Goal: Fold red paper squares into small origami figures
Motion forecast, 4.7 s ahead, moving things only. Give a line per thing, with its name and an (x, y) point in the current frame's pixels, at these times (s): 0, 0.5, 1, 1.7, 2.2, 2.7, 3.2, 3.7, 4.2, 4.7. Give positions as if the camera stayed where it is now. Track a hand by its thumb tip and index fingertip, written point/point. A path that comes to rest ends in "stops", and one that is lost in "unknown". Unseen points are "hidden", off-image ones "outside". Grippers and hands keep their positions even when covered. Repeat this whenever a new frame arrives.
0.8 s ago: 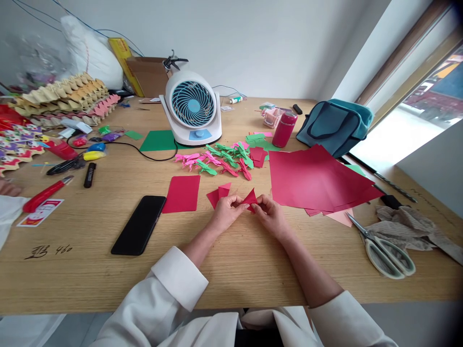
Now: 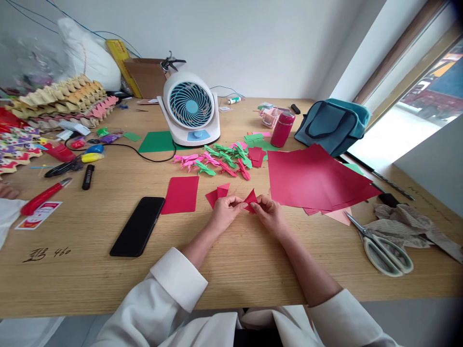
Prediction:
small red folded paper triangle: (251, 200) (250, 201) (248, 201) (248, 203) (247, 205) (247, 207) (246, 209) (245, 211) (245, 211) (249, 205)
left hand: (248, 204)/(246, 205) (249, 203)/(246, 205) (248, 203)/(243, 206) (248, 202)/(244, 206) (249, 203)/(246, 203) (249, 203)/(246, 204) (250, 203)/(245, 205) (249, 202)/(243, 205) (240, 194)/(239, 199) (246, 203)/(243, 209)

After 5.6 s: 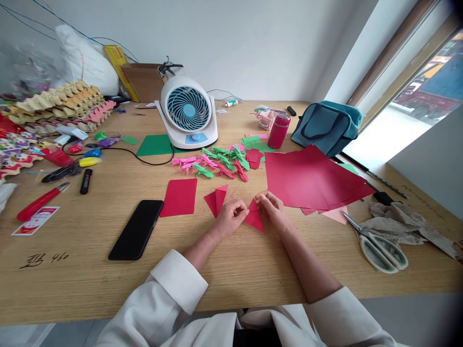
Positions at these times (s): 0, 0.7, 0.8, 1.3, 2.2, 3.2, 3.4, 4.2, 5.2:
small red folded paper triangle: (254, 215) (250, 208) (250, 208) (251, 207) (246, 193) (253, 205) (254, 208) (253, 216) (251, 219)
left hand: (248, 211)/(244, 216) (245, 204)/(243, 209) (245, 204)/(243, 209) (245, 203)/(241, 209) (240, 199)/(237, 205) (247, 204)/(243, 210) (248, 206)/(243, 213) stops
right hand: (259, 196)/(258, 202) (250, 203)/(255, 211) (251, 203)/(256, 211) (252, 202)/(257, 211) (251, 202)/(255, 210) (250, 204)/(251, 210) (253, 202)/(256, 207) stops

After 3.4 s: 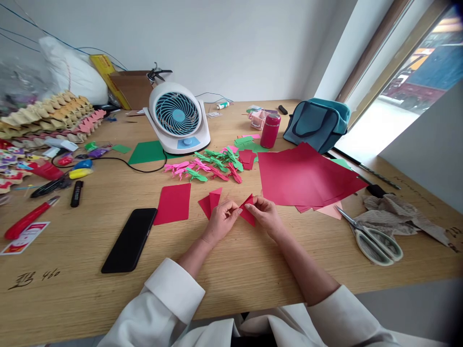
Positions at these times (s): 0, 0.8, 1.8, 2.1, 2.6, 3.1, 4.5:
small red folded paper triangle: (247, 210) (247, 218) (245, 221) (245, 223) (248, 217) stops
left hand: (242, 208)/(237, 215) (242, 211)/(239, 216) (243, 211)/(240, 217) (244, 211)/(240, 217) (245, 211)/(245, 204) (246, 212)/(238, 219) (245, 210)/(240, 215)

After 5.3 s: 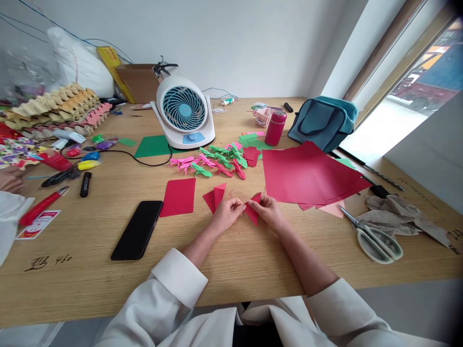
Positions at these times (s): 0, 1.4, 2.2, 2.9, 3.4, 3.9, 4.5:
small red folded paper triangle: (253, 209) (254, 209) (247, 203) (247, 199) stops
left hand: (249, 205)/(242, 211) (251, 207)/(243, 212) (245, 202)/(240, 204) (243, 200)/(236, 206) stops
right hand: (248, 201)/(252, 207) (251, 200)/(252, 209) (247, 207)/(251, 212) (247, 202)/(251, 205) (245, 207)/(244, 202) (246, 206)/(248, 206) (247, 205)/(250, 207)

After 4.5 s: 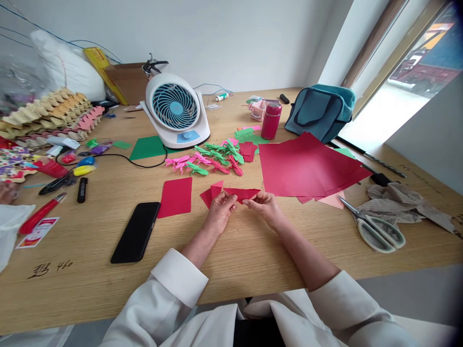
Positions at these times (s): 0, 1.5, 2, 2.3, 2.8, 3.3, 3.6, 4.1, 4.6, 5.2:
right hand: (243, 202)/(247, 204) (247, 198)/(252, 202) (249, 196)/(254, 200) (249, 196)/(254, 199) (251, 197)/(256, 200) (258, 191)/(263, 194) (252, 195)/(255, 195) (257, 192)/(261, 193) (255, 193)/(256, 192) (265, 185)/(266, 189)

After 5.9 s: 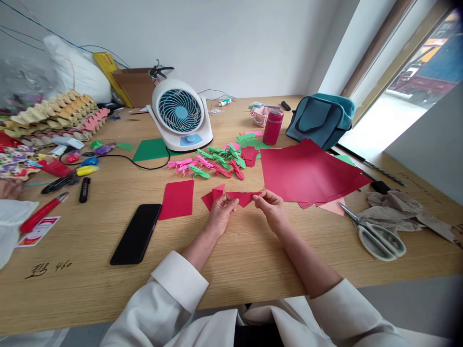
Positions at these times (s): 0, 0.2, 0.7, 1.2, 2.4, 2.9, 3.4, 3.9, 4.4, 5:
left hand: (239, 200)/(233, 205) (239, 200)/(233, 204) (239, 199)/(232, 205) (243, 202)/(236, 207) (231, 194)/(226, 198) (238, 198)/(232, 202) (242, 200)/(235, 206) (243, 202)/(238, 207) (243, 202)/(235, 207) (238, 197)/(237, 201)
right hand: (254, 196)/(257, 202) (261, 192)/(262, 198) (244, 206)/(243, 205) (240, 209)/(236, 206) (243, 206)/(250, 210) (243, 205)/(250, 208) (243, 205)/(248, 208) (243, 206)/(246, 208) (250, 199)/(251, 200) (246, 203)/(248, 202)

